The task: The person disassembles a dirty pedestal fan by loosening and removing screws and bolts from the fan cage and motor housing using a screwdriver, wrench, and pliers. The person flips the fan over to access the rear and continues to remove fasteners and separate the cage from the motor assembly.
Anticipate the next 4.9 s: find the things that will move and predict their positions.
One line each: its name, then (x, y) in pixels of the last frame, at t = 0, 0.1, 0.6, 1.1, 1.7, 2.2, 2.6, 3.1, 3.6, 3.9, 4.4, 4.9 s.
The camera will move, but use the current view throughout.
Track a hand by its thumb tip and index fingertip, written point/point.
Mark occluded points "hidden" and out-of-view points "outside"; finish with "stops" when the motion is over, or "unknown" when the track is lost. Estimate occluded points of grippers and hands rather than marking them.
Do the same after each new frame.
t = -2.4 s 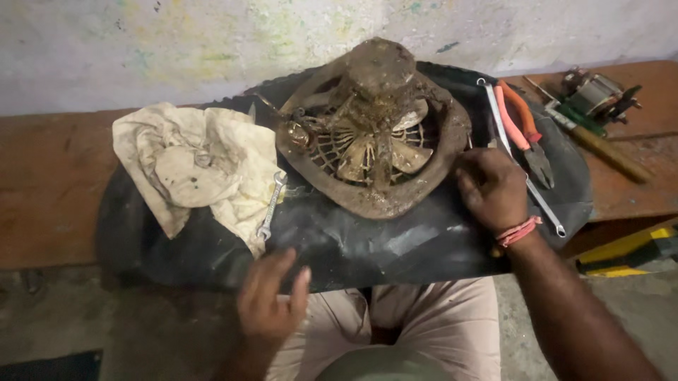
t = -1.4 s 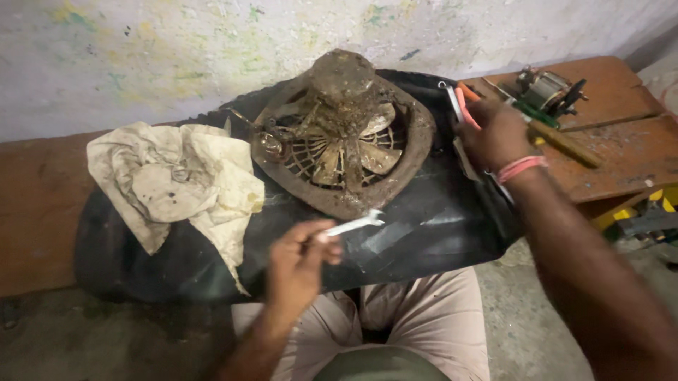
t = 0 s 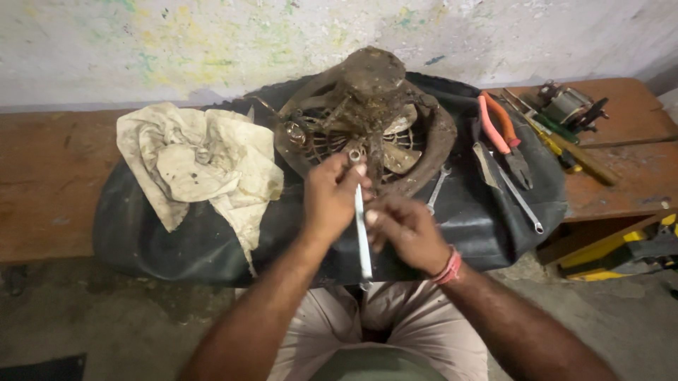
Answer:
small open-ended wrench: (438, 188) (438, 188) (438, 188) (438, 188) (438, 188) (438, 188) (455, 192) (432, 165) (401, 130) (391, 140) (402, 109) (412, 116)
long silver ring spanner: (361, 220) (347, 216) (343, 196) (347, 193) (356, 192) (355, 194) (352, 191) (352, 190) (353, 190) stops
left hand: (362, 167)/(365, 162) (355, 161)/(352, 153) (368, 144)/(370, 142) (371, 142)/(376, 142) (370, 146)/(372, 142) (377, 147)/(376, 141) (375, 148)/(374, 140) (377, 145)/(374, 140) (380, 144)/(378, 137) (380, 145)/(380, 140) (384, 147)/(382, 144) (385, 147)/(385, 144)
right hand: (375, 216)/(372, 216) (397, 198)/(396, 198) (431, 179)/(430, 182) (434, 175)/(435, 182) (434, 179)/(433, 184) (431, 216)/(444, 205) (466, 212)/(466, 193) (462, 200)/(463, 195) (415, 135)/(422, 152) (402, 139)/(404, 158) (417, 116)/(428, 112) (437, 121)/(439, 120)

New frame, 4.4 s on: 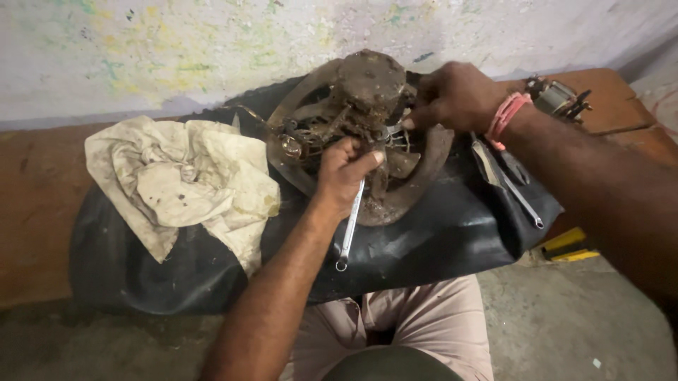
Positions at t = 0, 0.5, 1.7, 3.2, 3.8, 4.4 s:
small open-ended wrench: (408, 125) (420, 132) (492, 94) (404, 125) (419, 137) (395, 155)
right hand: (412, 124)/(422, 118) (433, 128)/(435, 127) (508, 66)/(499, 56) (402, 136)/(412, 141) (426, 139)/(425, 136) (401, 155)/(401, 167)

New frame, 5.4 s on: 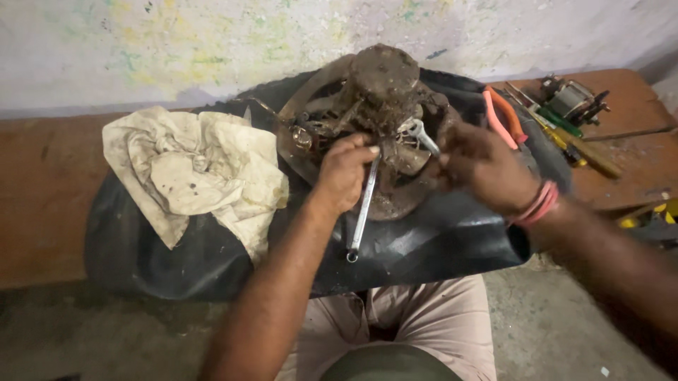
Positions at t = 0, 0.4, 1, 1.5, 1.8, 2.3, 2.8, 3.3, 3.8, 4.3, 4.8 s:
small open-ended wrench: (433, 148) (406, 136) (377, 142) (377, 144) (408, 132) (416, 150) (400, 158) (409, 123) (453, 132) (451, 163) (453, 169)
long silver ring spanner: (367, 196) (367, 195) (368, 194) (366, 197) (366, 196) (366, 198) (366, 199) (366, 199) (366, 198) (353, 203) (413, 189)
left hand: (376, 150)/(381, 144) (374, 152)/(383, 140) (366, 150)/(370, 140) (371, 151)/(374, 141) (383, 158)/(383, 142) (385, 154)/(384, 141) (385, 155)/(386, 146) (384, 154)/(383, 144) (384, 155)/(383, 146) (361, 155)/(368, 150) (411, 153)/(416, 140)
right hand: (442, 157)/(437, 153) (406, 146)/(396, 123) (392, 136)/(391, 125) (390, 141)/(388, 131) (407, 141)/(404, 117) (419, 157)/(421, 162) (398, 148)/(399, 160) (413, 117)/(403, 109) (456, 141)/(456, 139) (457, 170)/(458, 167) (403, 233)/(399, 219)

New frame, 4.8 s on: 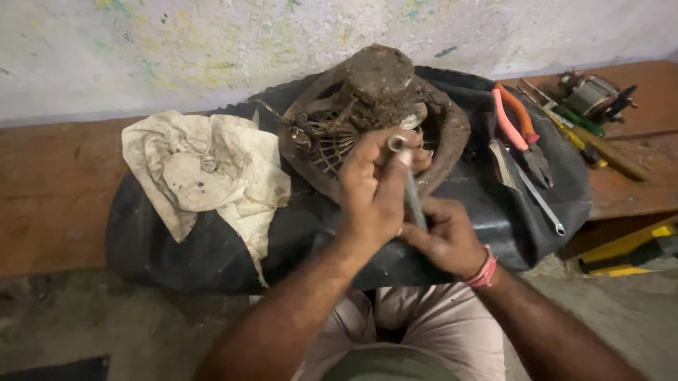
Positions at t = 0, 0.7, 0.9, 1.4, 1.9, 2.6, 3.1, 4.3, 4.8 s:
long silver ring spanner: (410, 188) (489, 161) (487, 161) (487, 162) (487, 163) (485, 164) (484, 149) (481, 158) (481, 158)
left hand: (403, 151)/(408, 138) (379, 123)/(372, 112) (381, 122)/(371, 109) (383, 124)/(381, 122) (379, 122)/(371, 110) (381, 123)/(377, 113) (380, 125)/(371, 113) (379, 122)/(374, 108) (376, 135)/(383, 132)
right hand: (403, 233)/(400, 219) (443, 186)/(442, 189) (440, 186)/(442, 195) (442, 187)/(443, 195) (442, 187)/(443, 192) (442, 189)/(440, 189) (450, 173)/(466, 154) (572, 127)/(582, 127) (565, 147)/(575, 141)

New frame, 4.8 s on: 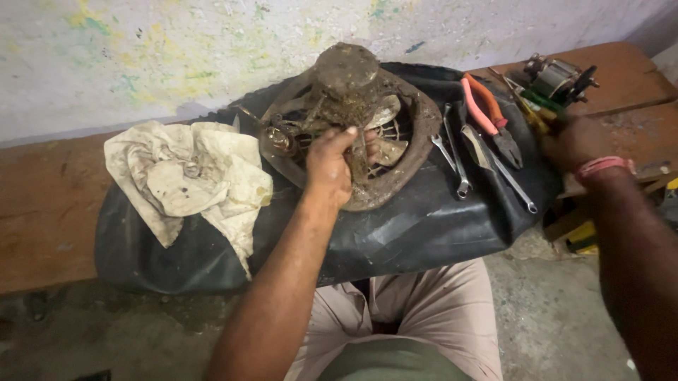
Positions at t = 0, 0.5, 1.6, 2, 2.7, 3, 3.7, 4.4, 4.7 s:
yellow-handled screwdriver: (529, 110) (409, 172) (456, 174) (456, 174) (456, 174) (456, 174) (470, 148) (391, 177) (390, 174)
thin bent piece of wire: hidden hidden hidden hidden (643, 101) (635, 119) (619, 118) stops
left hand: (353, 131)/(359, 128) (354, 138)/(354, 131) (357, 142)/(355, 135) stops
right hand: (537, 131)/(546, 125) (430, 208)/(433, 188) outside outside (659, 117)/outside (646, 120)/(669, 105) (468, 183)/(470, 160) (396, 198)/(396, 179) (396, 191)/(395, 170)

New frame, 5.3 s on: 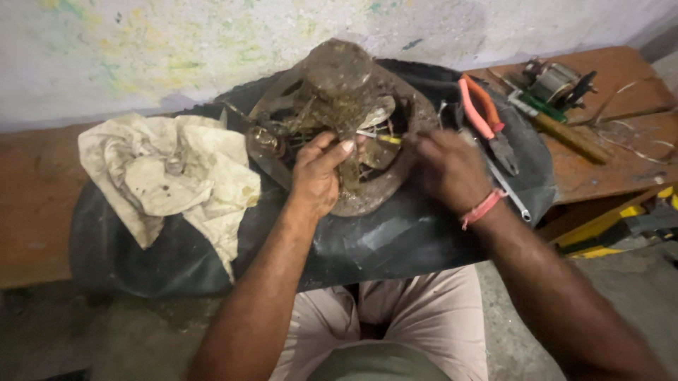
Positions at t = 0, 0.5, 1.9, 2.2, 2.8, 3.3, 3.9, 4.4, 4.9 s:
yellow-handled screwdriver: (400, 142) (378, 150) (368, 146) (383, 161) (381, 157) (379, 132) (381, 155) (372, 142) (415, 162)
left hand: (348, 145)/(354, 133) (347, 147)/(345, 135) (352, 147)/(339, 134) (351, 149)/(345, 137) (352, 147)/(349, 132) (349, 144)/(347, 133) (349, 146)/(331, 136) (347, 145)/(330, 134) (337, 136)/(345, 131)
right hand: (418, 165)/(403, 138) (394, 163)/(381, 146) (374, 170)/(363, 140) (390, 170)/(390, 157) (381, 161)/(379, 147) (385, 140)/(385, 129) (382, 159)/(386, 150) (372, 154)/(371, 141) (415, 170)/(420, 166)

